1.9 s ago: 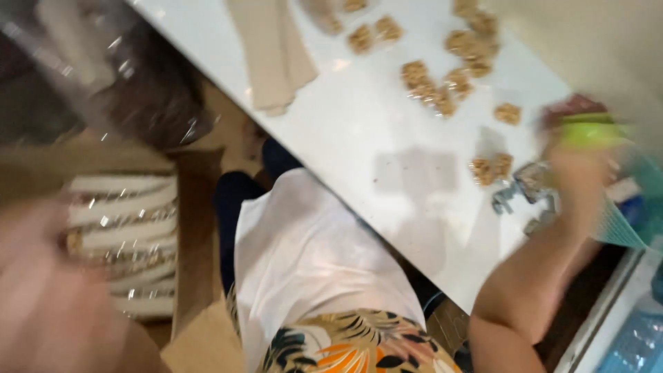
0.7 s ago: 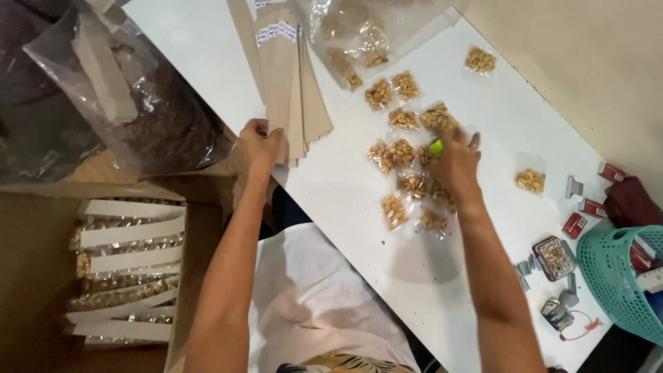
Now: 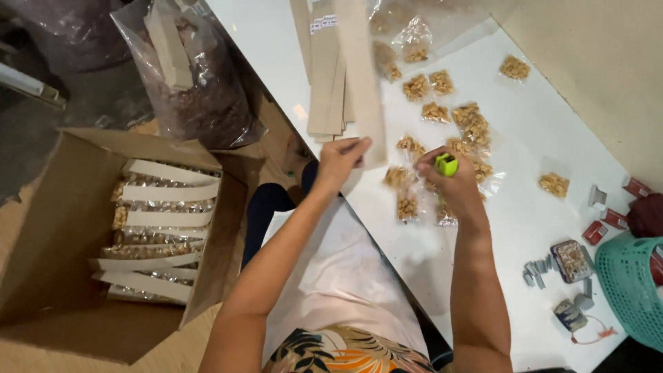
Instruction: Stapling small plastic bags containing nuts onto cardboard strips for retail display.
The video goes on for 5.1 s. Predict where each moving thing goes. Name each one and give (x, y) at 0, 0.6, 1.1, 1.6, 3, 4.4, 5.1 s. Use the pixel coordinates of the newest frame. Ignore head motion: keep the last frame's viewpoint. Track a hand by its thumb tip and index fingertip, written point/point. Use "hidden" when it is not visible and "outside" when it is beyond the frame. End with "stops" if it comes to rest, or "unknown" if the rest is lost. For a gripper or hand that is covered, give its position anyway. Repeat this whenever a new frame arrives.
lime green stapler: (446, 165) (447, 185) (446, 192) (457, 176) (465, 213) (500, 177) (443, 183)
labelled cardboard strip: (362, 83) (422, 88) (418, 100) (469, 110) (410, 108) (414, 119) (421, 110)
small packet of nuts: hidden (409, 202) (410, 209) (420, 209) (396, 206) (408, 226) (400, 219)
left hand: (368, 142)/(364, 140) (406, 179)/(402, 171) (403, 190)/(402, 183) (421, 194)/(422, 187) (392, 188)/(391, 176) (403, 198)/(400, 187) (396, 182)/(398, 176)
right hand: (412, 170)/(418, 160) (416, 183)/(430, 168) (418, 191)/(429, 175) (481, 136)/(460, 153) (437, 228)/(443, 210) (474, 167)/(490, 172) (419, 183)/(423, 175)

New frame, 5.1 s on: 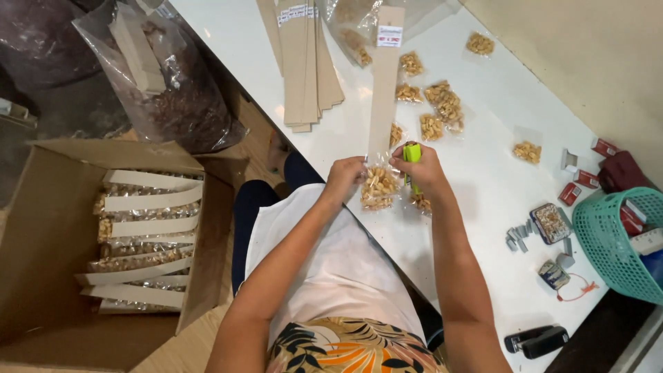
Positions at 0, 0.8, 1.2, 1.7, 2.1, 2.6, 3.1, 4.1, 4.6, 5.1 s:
lime green stapler: (412, 160) (422, 147) (444, 191) (440, 198) (424, 192) (436, 195) (430, 198) (419, 155) (414, 152) (446, 183)
labelled cardboard strip: (384, 91) (436, 102) (357, 131) (364, 129) (358, 127) (360, 128) (359, 129) (409, 124) (398, 130) (365, 140)
small packet of nuts: (377, 200) (392, 201) (375, 222) (375, 223) (374, 220) (374, 221) (373, 220) (374, 220) (378, 227) (378, 227)
small packet of nuts: (422, 203) (422, 201) (422, 200) (405, 207) (413, 182) (418, 184) (417, 183) (386, 195) hidden hidden
small packet of nuts: hidden hidden (415, 157) (415, 157) (415, 157) (415, 157) (415, 157) hidden hidden (420, 180)
left hand: (369, 164)/(371, 158) (392, 172)/(394, 174) (361, 175)/(362, 173) (366, 174)/(364, 169) (360, 173)/(359, 168) (362, 173)/(360, 168) (361, 172)/(361, 166) (380, 176)/(384, 173) (376, 174)/(378, 177) (362, 166)/(361, 160)
right hand: (390, 162)/(393, 154) (436, 113)/(423, 127) (430, 194)/(444, 182) (414, 209)/(416, 201) (419, 194)/(422, 183) (418, 204)/(424, 192) (422, 206)/(427, 193) (437, 123)/(417, 135) (410, 135)/(407, 140) (428, 185)/(431, 177)

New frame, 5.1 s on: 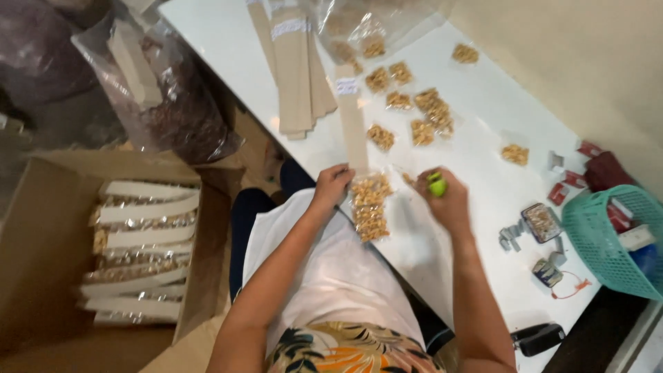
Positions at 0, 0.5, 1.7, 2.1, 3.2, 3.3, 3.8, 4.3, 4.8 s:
lime green stapler: (436, 184) (399, 162) (396, 169) (395, 192) (417, 154) (415, 150) (399, 142) (450, 142) (407, 153)
labelled cardboard strip: (356, 145) (366, 143) (345, 158) (346, 160) (376, 155) (383, 155) (383, 154) (362, 169) (373, 160)
small packet of nuts: (372, 230) (370, 232) (371, 239) (371, 243) (368, 243) (369, 242) (377, 245) (379, 249) (381, 249)
small packet of nuts: (410, 181) (369, 185) (358, 194) (358, 195) hidden hidden hidden hidden hidden
small packet of nuts: (422, 132) (422, 132) (422, 132) (422, 132) (422, 132) (422, 132) (422, 132) (424, 135) (375, 176)
left hand: (354, 171)/(354, 165) (361, 168)/(363, 169) (345, 175)/(346, 173) (345, 177)/(345, 175) (367, 170)/(369, 169) (372, 171)/(374, 170) (372, 169)/(374, 169) (356, 164)/(355, 162) (361, 155)/(364, 160)
right hand: (418, 187)/(421, 179) (378, 168)/(383, 157) (385, 179)/(396, 162) (396, 200)/(386, 189) (415, 132)/(406, 139) (432, 118)/(413, 135) (398, 112)/(393, 129) (432, 151)/(437, 147) (390, 157)/(390, 152)

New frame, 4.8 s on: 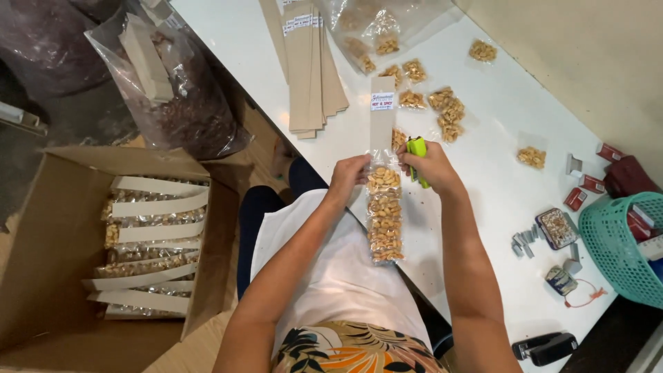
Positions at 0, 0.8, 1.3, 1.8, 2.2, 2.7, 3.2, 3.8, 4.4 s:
lime green stapler: (417, 155) (435, 139) (436, 160) (418, 149) (423, 144) (435, 136) (473, 125) (430, 144) (445, 127)
labelled cardboard strip: (382, 162) (407, 165) (380, 176) (386, 173) (390, 175) (404, 176) (378, 184) (388, 185) (397, 184)
small packet of nuts: (387, 252) (389, 251) (391, 259) (389, 258) (391, 257) (392, 258) (392, 265) stops
small packet of nuts: (383, 177) (403, 187) (383, 182) hidden hidden hidden hidden hidden hidden
small packet of nuts: (451, 131) (447, 136) (446, 138) (383, 171) (392, 171) (406, 180) (381, 177) hidden hidden
small packet of nuts: hidden hidden (453, 112) (453, 112) (453, 112) (452, 113) (452, 114) (396, 172) (402, 169)
left hand: (370, 156)/(373, 160) (401, 166)/(404, 165) (372, 160)/(371, 159) (379, 150)/(381, 153) (385, 152)/(386, 154) (401, 157)/(402, 160) (367, 157)/(368, 156) (372, 146)/(379, 146) (398, 148)/(400, 149)
right hand: (400, 159)/(400, 154) (441, 104)/(430, 119) (433, 165)/(446, 149) (401, 152)/(401, 147) (405, 149)/(405, 144) (452, 98)/(430, 111) (449, 121)/(470, 129) (410, 147)/(412, 140) (467, 96)/(444, 113)

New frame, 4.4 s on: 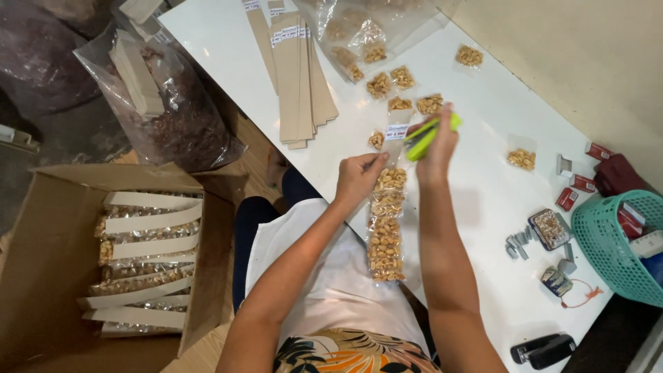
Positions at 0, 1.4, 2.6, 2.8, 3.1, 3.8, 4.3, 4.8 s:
lime green stapler: (430, 136) (410, 166) (451, 173) (456, 206) (439, 225) (400, 158) (387, 195) (407, 180)
labelled cardboard strip: (387, 193) (383, 208) (366, 191) (224, 173) (138, 214) stops
labelled cardboard strip: hidden hidden hidden hidden hidden (287, 86) (289, 107) (363, 94)
small packet of nuts: (387, 271) (400, 284) hidden hidden hidden hidden hidden hidden
small packet of nuts: (377, 139) (377, 139) (377, 139) (377, 139) (377, 139) (381, 148) (372, 179) (378, 200)
left hand: (385, 157)/(388, 158) (372, 148)/(375, 158) (322, 185)/(324, 188) (159, 213)/(167, 210) (180, 217)/(154, 197) (293, 124)/(273, 121) (295, 135)/(294, 137) (362, 165)/(363, 158)
right hand: (450, 104)/(429, 122) (388, 173)/(398, 173) (459, 143)/(449, 151) (465, 172)/(452, 189) (443, 193)/(436, 207) (387, 165)/(397, 151) (379, 200)/(386, 185) (379, 184)/(387, 178)

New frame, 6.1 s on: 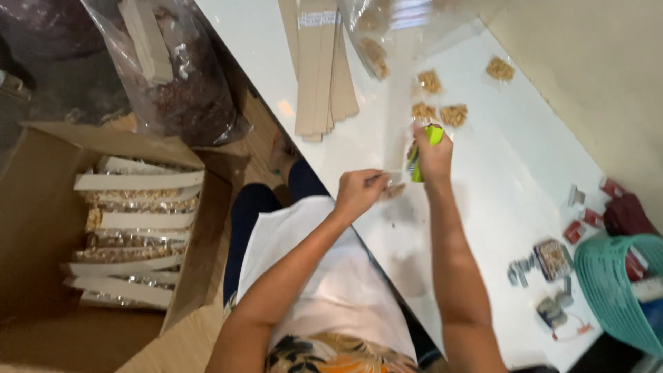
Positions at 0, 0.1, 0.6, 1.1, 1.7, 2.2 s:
lime green stapler: (425, 148) (431, 123) outside (477, 28) outside (428, 53)
labelled cardboard strip: (401, 88) (370, 93) (384, 85) (382, 86) (375, 95) (361, 94)
large clear bag of nut packets: (409, 29) (409, 29) outside outside outside outside
small packet of nuts: (392, 191) (378, 189) (376, 168) (374, 169) (376, 164) (379, 167)
left hand: (388, 178)/(385, 176) (373, 172)/(372, 173) (367, 161)/(366, 171) (367, 160)/(366, 169) (369, 159)/(366, 168) (369, 157)/(371, 153)
right hand: (422, 126)/(418, 135) (415, 113)/(418, 114) outside (458, 15)/(467, 14) (407, 28)/(408, 22) (417, 64)/(426, 33)

